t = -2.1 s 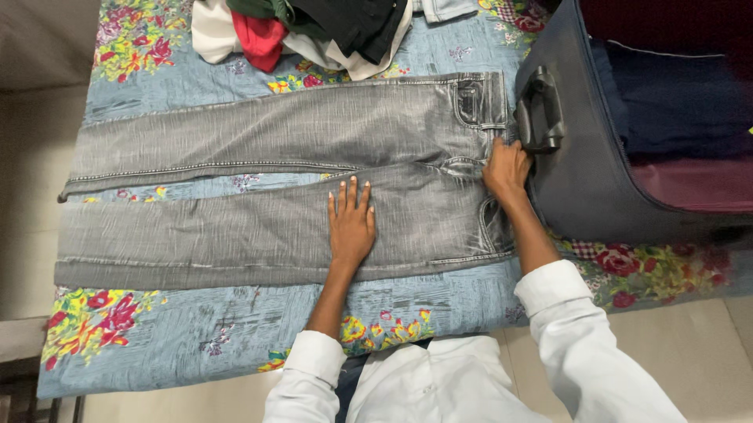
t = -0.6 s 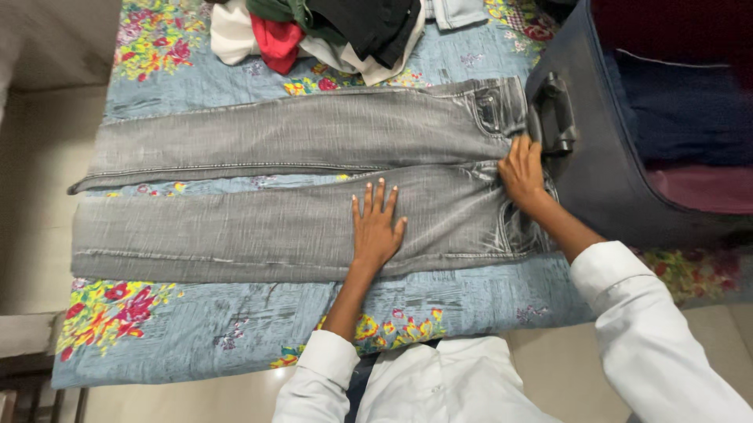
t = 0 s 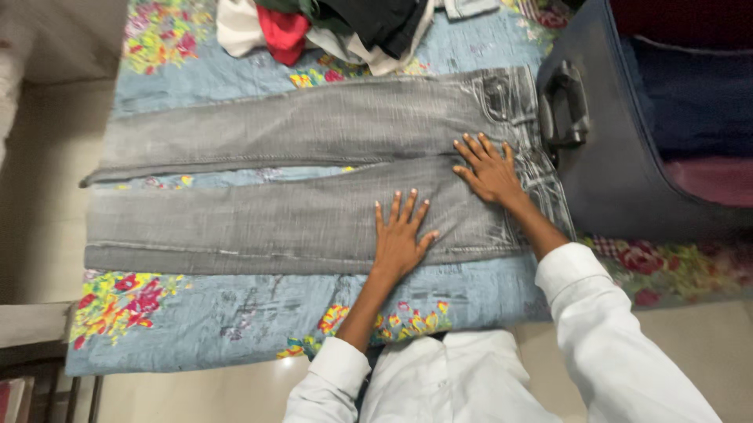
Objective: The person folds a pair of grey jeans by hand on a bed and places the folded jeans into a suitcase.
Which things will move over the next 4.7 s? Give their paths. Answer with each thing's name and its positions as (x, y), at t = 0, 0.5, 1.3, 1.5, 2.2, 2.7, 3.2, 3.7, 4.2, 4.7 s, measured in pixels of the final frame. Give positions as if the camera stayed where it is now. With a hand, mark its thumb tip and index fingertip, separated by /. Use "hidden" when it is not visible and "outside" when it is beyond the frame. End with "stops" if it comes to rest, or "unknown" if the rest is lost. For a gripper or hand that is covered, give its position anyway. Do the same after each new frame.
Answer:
left hand: (438, 233)/(425, 200) (403, 268)/(402, 257) (404, 264)/(403, 253) (401, 264)/(402, 253) (404, 272)/(405, 260) (424, 220)/(409, 189) (438, 213)/(420, 179) (426, 244)/(413, 212) (335, 276)/(342, 258) (331, 268)/(335, 254)
right hand: (455, 170)/(458, 140) (497, 249)/(496, 238) (519, 260)/(502, 243) (516, 260)/(500, 240) (517, 262)/(502, 244) (472, 210)/(476, 180) (427, 145)/(430, 120) (477, 196)/(484, 167) (559, 264)/(536, 234) (564, 262)/(549, 237)

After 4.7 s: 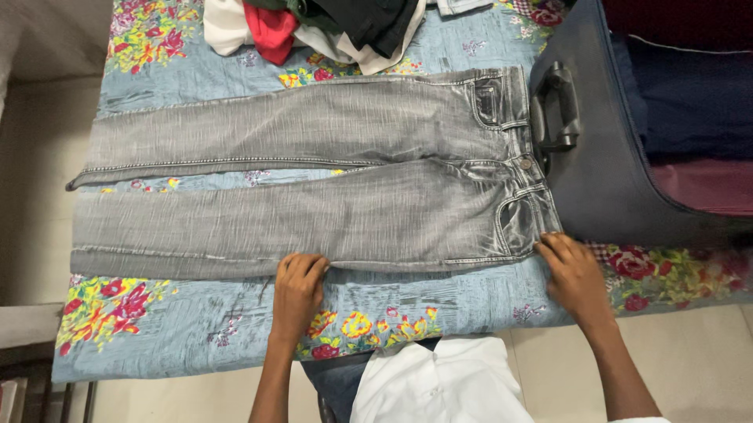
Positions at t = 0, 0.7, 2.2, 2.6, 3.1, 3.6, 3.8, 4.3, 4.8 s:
grey jeans: (334, 181) (331, 157) (321, 126) (322, 131) (321, 121) (323, 123) (324, 125) (321, 123) (313, 123)
left hand: (320, 276)/(324, 262) (279, 174)/(281, 169) (352, 84)/(350, 74) (368, 78)/(368, 74) (401, 96)/(392, 74) (403, 125)/(397, 95) (408, 126)/(399, 97) (412, 137)/(403, 108) (326, 170)/(331, 157)
right hand: (557, 269)/(542, 243) (560, 164)/(552, 143) (468, 81)/(470, 67) (469, 70)/(466, 70) (433, 96)/(435, 79) (430, 106)/(433, 83) (430, 107)/(433, 84) (424, 123)/(429, 99) (422, 154)/(420, 129)

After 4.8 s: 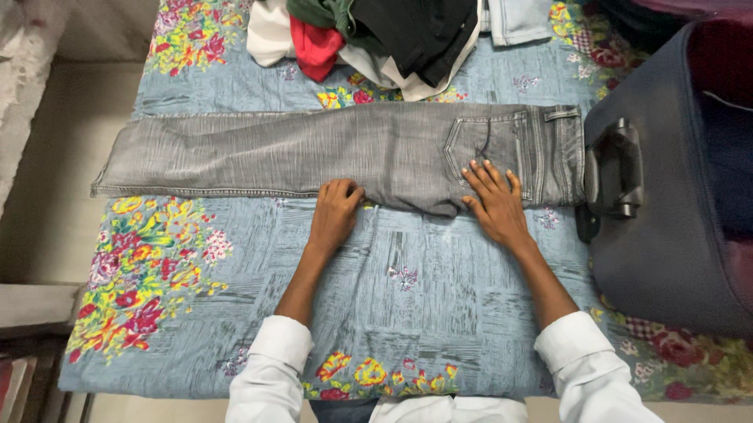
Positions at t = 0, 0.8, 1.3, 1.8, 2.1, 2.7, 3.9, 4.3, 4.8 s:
grey jeans: (349, 153) (352, 153) (349, 152) (343, 152) (340, 157) (334, 148) stops
left hand: (357, 204)/(364, 191) (344, 199)/(346, 184) (327, 193)/(330, 180) (282, 129)/(280, 118) (288, 130)/(286, 119) (278, 112)/(281, 103) (194, 112)/(196, 107) (187, 112)/(188, 107) (156, 115)/(158, 112)
right hand: (465, 199)/(466, 170) (466, 198)/(467, 172) (465, 198)/(465, 172) (440, 181)/(439, 160) (341, 136)/(335, 121) (323, 107)/(324, 104) (270, 108)/(276, 104) (263, 108)/(270, 105) (255, 111)/(258, 104)

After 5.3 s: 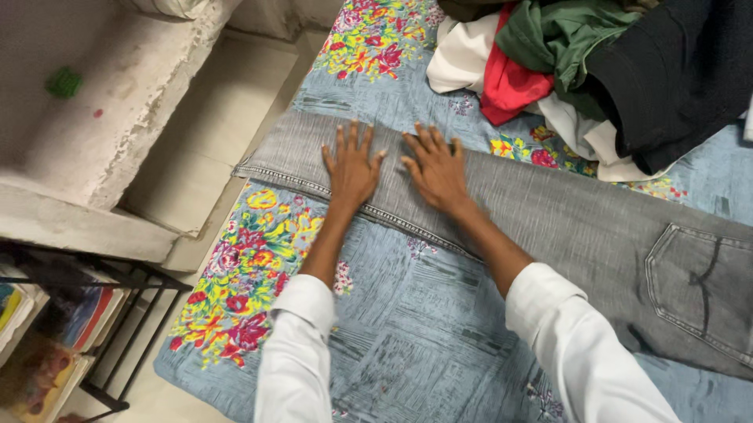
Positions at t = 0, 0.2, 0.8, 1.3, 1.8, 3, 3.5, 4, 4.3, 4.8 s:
grey jeans: (500, 211) (502, 216) (539, 234) (537, 239) (529, 228) (558, 256) (556, 249) (554, 247) (547, 248) (556, 251)
left hand: (377, 151)/(364, 124) (385, 159)/(373, 132) (384, 162)/(372, 135) (420, 186)/(407, 157) (485, 242)/(484, 213) (523, 312)/(531, 305) (522, 306)/(531, 294) (499, 291)/(508, 285) (502, 298)/(517, 285) (526, 310)/(536, 303)
right hand: (404, 162)/(406, 135) (394, 183)/(396, 152) (449, 227)/(461, 190) (463, 239)/(477, 205) (489, 264)/(496, 234) (593, 344)/(590, 315) (591, 340)/(589, 305) (590, 342)/(596, 308) (588, 346)/(609, 312) (593, 338)/(599, 311)

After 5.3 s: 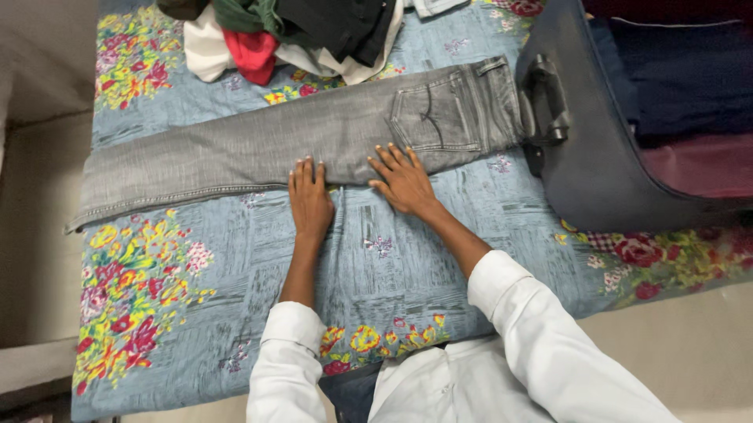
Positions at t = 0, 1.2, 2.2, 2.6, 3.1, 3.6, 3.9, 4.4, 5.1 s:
grey jeans: (318, 136) (286, 160) (264, 158) (256, 152) (307, 151) (335, 145) (325, 141) (335, 139) (343, 145)
left hand: (321, 191)/(321, 165) (239, 190)/(224, 174) (84, 211)/(37, 227) (56, 188)/(22, 182) (147, 152)/(132, 121) (228, 170)/(235, 141) (226, 164)/(226, 136) (252, 174)/(248, 144) (211, 165)/(180, 156)
right hand: (371, 183)/(373, 155) (250, 195)/(233, 171) (164, 217)/(144, 195) (162, 213)/(156, 181) (190, 211)/(182, 185) (196, 212)/(199, 192) (227, 215)/(225, 195) (261, 129)/(259, 128) (271, 156)/(279, 125)

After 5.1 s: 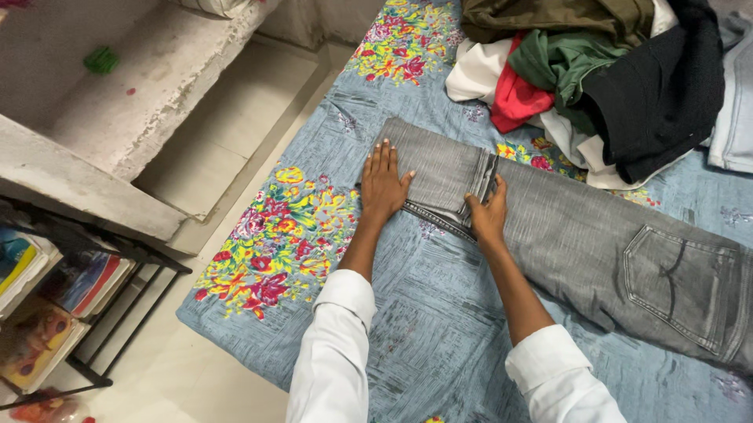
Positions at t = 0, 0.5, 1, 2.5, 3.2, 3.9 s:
left hand: (411, 171)/(391, 146) (422, 161)/(402, 129) (422, 157)/(402, 128) (461, 175)/(452, 142) (488, 186)/(482, 153) (414, 162)/(387, 135)
right hand: (467, 196)/(494, 173) (468, 202)/(473, 182) (470, 202)/(475, 182) (470, 200)/(497, 174) (490, 198)/(501, 177) (466, 192)/(493, 169)

